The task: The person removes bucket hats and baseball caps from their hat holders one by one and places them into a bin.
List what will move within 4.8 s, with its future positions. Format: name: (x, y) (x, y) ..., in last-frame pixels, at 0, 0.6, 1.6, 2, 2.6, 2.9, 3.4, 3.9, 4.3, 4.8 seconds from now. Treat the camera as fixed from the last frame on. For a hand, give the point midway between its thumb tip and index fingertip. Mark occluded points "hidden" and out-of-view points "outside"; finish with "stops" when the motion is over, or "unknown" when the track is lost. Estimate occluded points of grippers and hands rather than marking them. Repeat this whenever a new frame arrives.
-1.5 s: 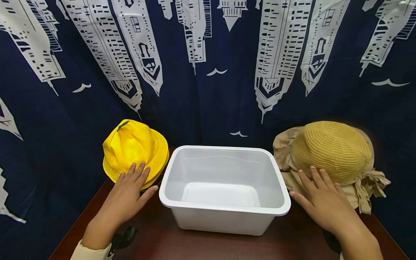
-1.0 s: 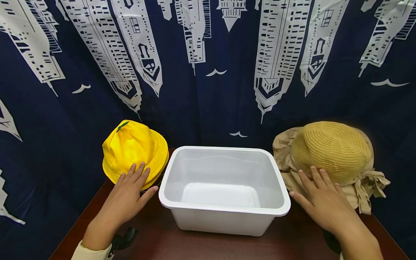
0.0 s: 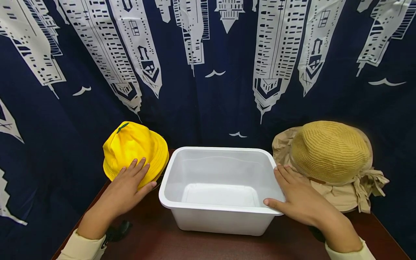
yellow bucket hat with green sprout: (135, 150) (135, 150) (135, 150) (135, 150) (137, 155) (137, 155) (138, 154) (138, 153) (141, 150) (147, 143)

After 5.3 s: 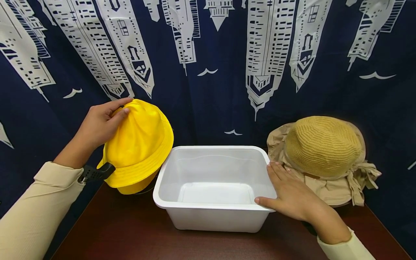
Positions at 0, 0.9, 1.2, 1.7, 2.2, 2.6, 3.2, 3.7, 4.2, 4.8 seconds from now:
yellow bucket hat with green sprout: (138, 142) (160, 139) (174, 144) (193, 155) (210, 171) (218, 178) (220, 188) (223, 193) (217, 190) (217, 190)
left hand: (135, 104) (159, 103) (173, 107) (196, 121) (217, 141) (227, 154) (233, 173) (233, 182) (229, 172) (200, 152)

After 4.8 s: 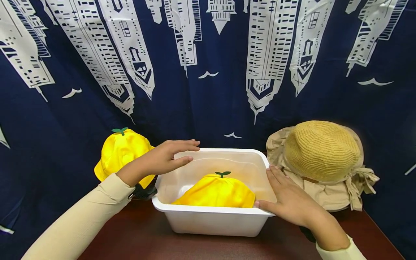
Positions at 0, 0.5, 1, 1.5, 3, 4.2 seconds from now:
yellow bucket hat with green sprout: (122, 153) (122, 153) (122, 153) (122, 153) (131, 162) (134, 154)
left hand: (201, 155) (173, 141) (148, 136) (135, 133) (131, 132) (128, 124)

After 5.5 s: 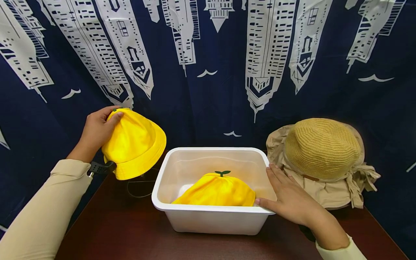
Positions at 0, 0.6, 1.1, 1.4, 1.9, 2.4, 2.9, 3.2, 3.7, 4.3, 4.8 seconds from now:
yellow bucket hat with green sprout: (134, 143) (140, 138) (157, 138) (172, 143) (196, 154) (211, 164) (214, 176) (214, 183) (218, 192) (219, 194) (216, 192)
left hand: (127, 110) (136, 101) (156, 103) (172, 107) (199, 120) (215, 130) (226, 147) (229, 160) (228, 180) (230, 185) (216, 167)

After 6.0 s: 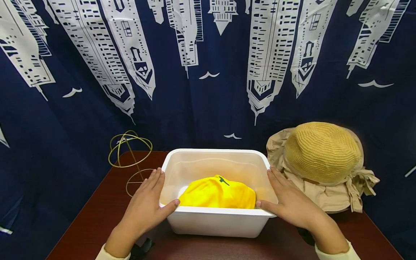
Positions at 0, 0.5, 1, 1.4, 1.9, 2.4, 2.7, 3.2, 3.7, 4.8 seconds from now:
straw hat with beige cloth brim: (320, 162) (320, 162) (320, 162) (320, 162) (315, 162) (315, 161) (315, 161) (314, 159) (315, 156) (311, 137)

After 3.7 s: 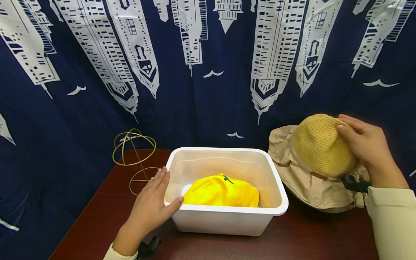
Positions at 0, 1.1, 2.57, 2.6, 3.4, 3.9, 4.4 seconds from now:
straw hat with beige cloth brim: (320, 155) (317, 137) (242, 138) (240, 139) (222, 160) (219, 166) (218, 168)
right hand: (342, 121) (344, 93) (262, 89) (260, 90) (231, 121) (229, 139) (225, 156)

